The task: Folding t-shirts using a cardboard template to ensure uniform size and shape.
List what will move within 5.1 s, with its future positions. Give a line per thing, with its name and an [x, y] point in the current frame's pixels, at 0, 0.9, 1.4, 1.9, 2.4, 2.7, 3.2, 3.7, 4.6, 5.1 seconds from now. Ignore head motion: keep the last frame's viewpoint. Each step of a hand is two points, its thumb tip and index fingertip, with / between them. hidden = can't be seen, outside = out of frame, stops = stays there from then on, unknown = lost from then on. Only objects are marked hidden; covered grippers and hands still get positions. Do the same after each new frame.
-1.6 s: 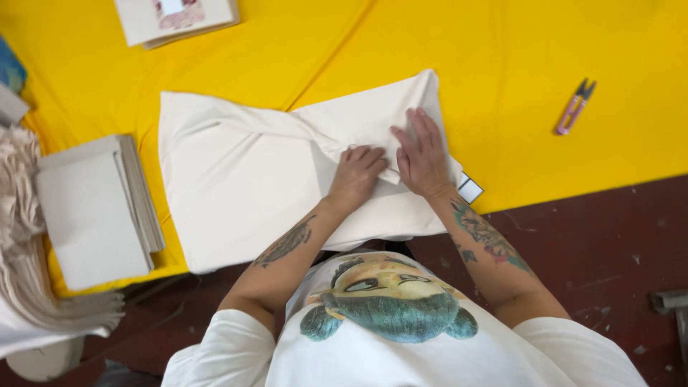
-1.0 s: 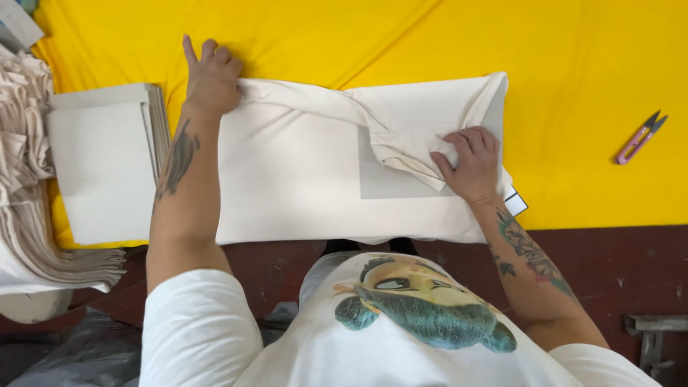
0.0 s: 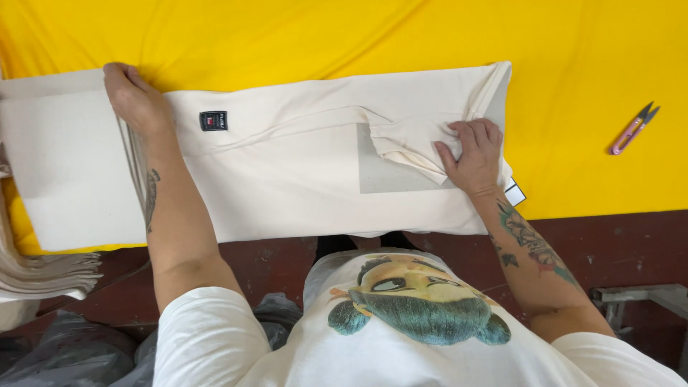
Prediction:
cream t-shirt with FUBU print and hang tags: [339, 156] [330, 153] [343, 158] [350, 160] [340, 154] [345, 154] [348, 140] [328, 142] [329, 136] [325, 133]
left hand: [124, 71]/[130, 75] [382, 140]/[408, 124] [386, 168]/[397, 176] [408, 244]/[383, 219] [397, 223]/[389, 207] [413, 235]/[380, 239] [394, 131]/[423, 134] [429, 153]/[442, 132] [171, 158]/[174, 169] [305, 141]/[318, 137]
right hand: [437, 141]/[452, 126] [453, 130]/[466, 114] [460, 137]/[451, 119] [428, 148]/[461, 124] [465, 131]/[458, 138] [445, 136]/[454, 136] [454, 132]/[453, 128] [458, 124]/[450, 119] [470, 118]/[466, 104] [473, 121]/[467, 107]

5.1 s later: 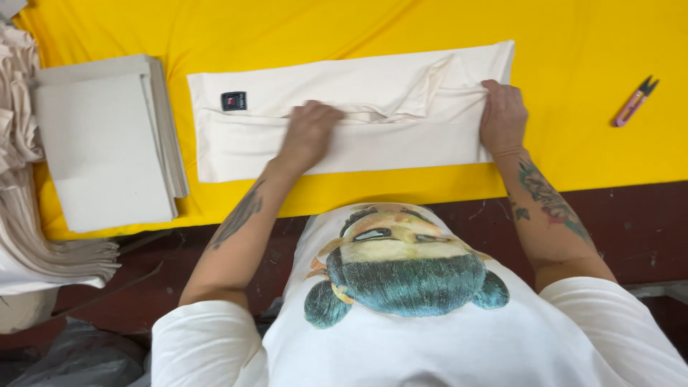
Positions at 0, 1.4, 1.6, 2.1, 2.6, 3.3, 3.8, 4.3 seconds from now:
cream t-shirt with FUBU print and hang tags: [349, 114] [363, 108] [357, 109] [365, 116] [360, 115] [355, 111] [415, 101] [457, 100]
left hand: [331, 122]/[343, 117] [461, 113]/[464, 99] [443, 93]/[448, 86] [471, 96]/[470, 95] [466, 90]/[469, 73] [225, 126]/[206, 123] [353, 90]/[356, 73] [540, 105]/[516, 76]
right hand: [491, 95]/[484, 83] [492, 90]/[490, 74] [494, 86]/[493, 69] [495, 85]/[491, 75] [425, 131]/[441, 105] [396, 154]/[408, 123] [380, 181]/[383, 142] [393, 184]/[396, 151]

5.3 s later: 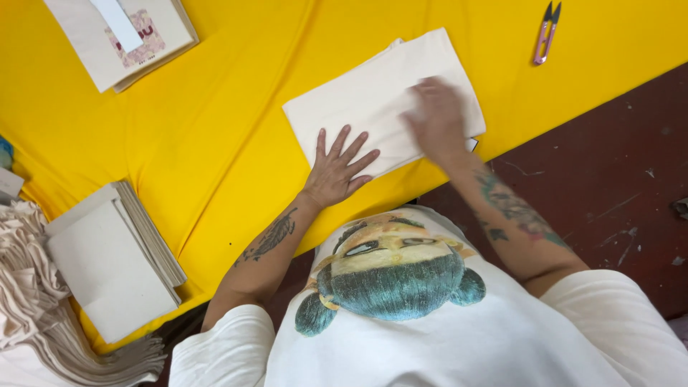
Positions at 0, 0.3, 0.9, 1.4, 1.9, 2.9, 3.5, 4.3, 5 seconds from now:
cream t-shirt with FUBU print and hang tags: [384, 108] [385, 109] [386, 105] [357, 119] [344, 124] [331, 133] [329, 139] [319, 136] [315, 143]
left hand: [372, 179]/[381, 152] [358, 161]/[361, 148] [332, 121]/[324, 112] [309, 163]/[333, 156] [297, 173]/[296, 177] [370, 116]/[366, 100] [370, 96]/[357, 92] [376, 152]/[391, 150] [395, 173]/[394, 172]
right hand: [403, 115]/[412, 88] [384, 111]/[394, 78] [417, 92]/[427, 80] [504, 69]/[464, 82] [401, 91]/[417, 69] [406, 97]/[414, 89] [383, 115]/[391, 83] [379, 140]/[358, 116] [380, 159]/[376, 150]

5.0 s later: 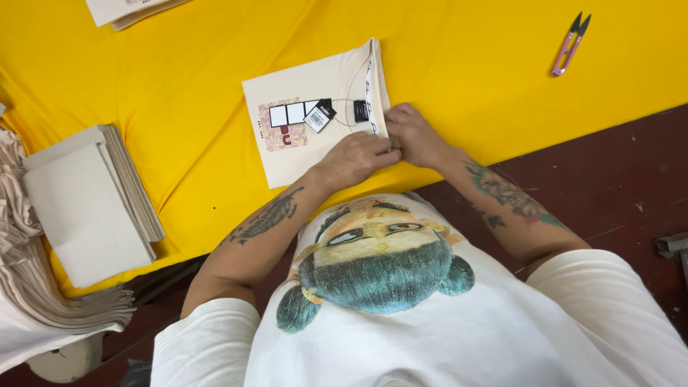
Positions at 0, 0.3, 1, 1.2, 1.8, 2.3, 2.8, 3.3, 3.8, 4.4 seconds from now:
cream t-shirt with FUBU print and hang tags: [317, 116] [319, 119] [323, 118] [324, 122] [318, 116] [329, 116] [333, 127] [334, 118] [268, 94] outside
left hand: [394, 160]/[394, 158] [400, 101]/[398, 84] [373, 53]/[376, 48] [372, 57]/[376, 49] [400, 153]/[412, 136] [266, 105]/[252, 87] [249, 93]/[250, 101] [384, 45]/[375, 25] [182, 54]/[178, 50] outside
right hand: [381, 144]/[378, 134] [360, 137]/[346, 102] [368, 132]/[354, 103] [382, 145]/[365, 119] [358, 112]/[340, 93] [397, 64]/[392, 57] [416, 39]/[412, 60] [405, 134]/[407, 143] [318, 133]/[315, 113] outside

